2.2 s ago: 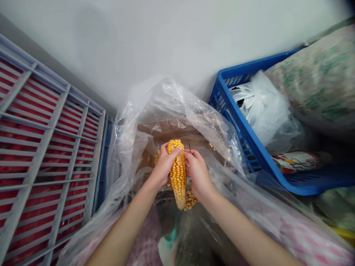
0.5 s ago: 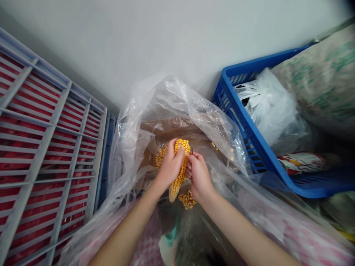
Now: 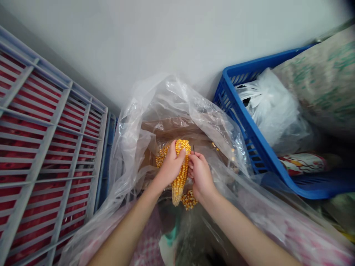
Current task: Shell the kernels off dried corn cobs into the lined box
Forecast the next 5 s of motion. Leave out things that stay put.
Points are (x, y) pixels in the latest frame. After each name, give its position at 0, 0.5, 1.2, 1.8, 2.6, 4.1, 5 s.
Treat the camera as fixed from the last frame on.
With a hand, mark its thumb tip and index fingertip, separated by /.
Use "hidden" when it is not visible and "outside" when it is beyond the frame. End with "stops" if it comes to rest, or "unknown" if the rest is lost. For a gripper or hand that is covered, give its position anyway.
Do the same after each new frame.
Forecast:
dried yellow corn cob: (180, 171) (179, 171) (178, 172) (178, 173) (181, 171) (174, 159) (175, 160)
small green-handled screwdriver: (194, 152) (192, 152) (192, 154) (192, 154) (196, 153) (186, 157) (186, 161)
left hand: (183, 149)/(178, 140) (180, 150)/(179, 141) (180, 152)/(180, 145) (178, 154)/(179, 146) (185, 152)/(184, 144) (170, 134)/(173, 130) (180, 142)/(179, 142)
right hand: (189, 157)/(191, 154) (186, 157)/(189, 154) (186, 159)/(189, 155) (186, 159)/(189, 155) (189, 158)/(192, 156) (190, 159)/(191, 162) (190, 164)/(192, 168)

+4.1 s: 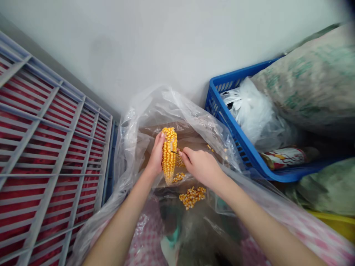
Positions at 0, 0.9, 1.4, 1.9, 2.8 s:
dried yellow corn cob: (169, 155) (170, 156) (170, 159) (171, 164) (156, 152)
small green-handled screwdriver: (179, 153) (180, 156) (179, 160) (180, 161) (180, 152)
left hand: (165, 134)/(168, 132) (174, 141)/(174, 142) (173, 143)/(171, 146) (176, 144)/(175, 149) (149, 128)/(161, 135)
right hand: (182, 154)/(184, 158) (182, 158)/(185, 163) (182, 162)/(185, 165) (182, 164)/(185, 167) (179, 152)/(180, 156)

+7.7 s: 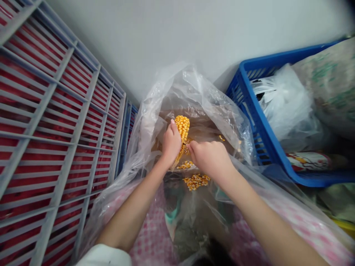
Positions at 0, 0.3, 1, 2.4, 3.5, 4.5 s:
small green-handled screwdriver: (187, 144) (188, 145) (193, 146) (196, 141) (194, 145) (196, 139)
left hand: (174, 120)/(181, 127) (174, 121)/(182, 130) (175, 118)/(180, 127) (180, 122)/(192, 131) (184, 125)/(188, 135) (176, 118)/(183, 129)
right hand: (191, 146)/(195, 153) (190, 148)/(194, 154) (192, 146)/(198, 152) (194, 143)/(202, 150) (195, 145)/(202, 152) (193, 138)/(202, 147)

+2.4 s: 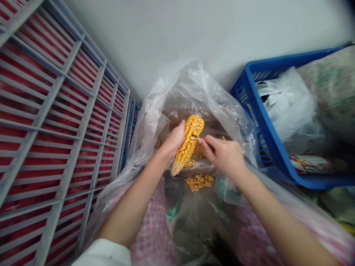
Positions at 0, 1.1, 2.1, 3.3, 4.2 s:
small green-handled screwdriver: (201, 140) (198, 143) (202, 138) (201, 131) (204, 127)
left hand: (185, 120)/(196, 130) (190, 123)/(192, 133) (182, 116)/(187, 127) (182, 115)/(189, 124) (182, 114)/(191, 123)
right hand: (200, 141)/(207, 149) (200, 144)/(206, 151) (198, 136)/(207, 145) (197, 133)/(197, 134) (200, 129)/(201, 126)

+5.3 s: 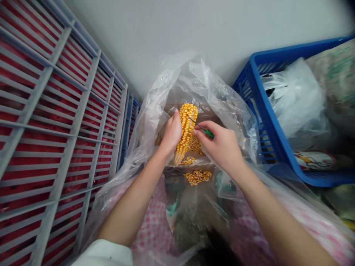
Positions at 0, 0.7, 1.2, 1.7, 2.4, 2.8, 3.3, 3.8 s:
dried yellow corn cob: hidden (186, 131) (186, 130) (189, 124) (190, 128) (188, 130) stops
small green-handled screwdriver: (202, 129) (199, 130) (198, 130) (204, 130) (204, 130) (209, 128) (196, 134) (195, 133)
right hand: (196, 131)/(196, 129) (194, 131)/(192, 134) (193, 131)/(191, 132) (192, 131)/(194, 137) (196, 129)/(195, 133) (198, 127)/(194, 132) stops

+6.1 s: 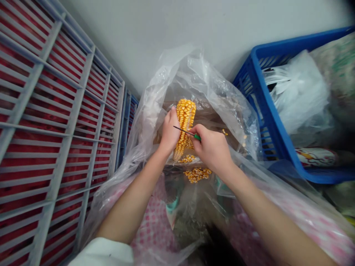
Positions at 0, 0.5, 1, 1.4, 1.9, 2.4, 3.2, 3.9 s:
dried yellow corn cob: hidden (182, 128) (181, 126) (183, 130) (187, 131) stops
small green-handled screwdriver: (191, 134) (207, 122) (200, 122) hidden hidden hidden (201, 140) (200, 140)
right hand: (192, 136)/(190, 135) (199, 120)/(195, 130) (196, 120)/(195, 129) (195, 126)/(189, 132) (193, 128)/(190, 136) (188, 131)/(187, 135) (185, 134)/(187, 137) (185, 134)/(186, 137)

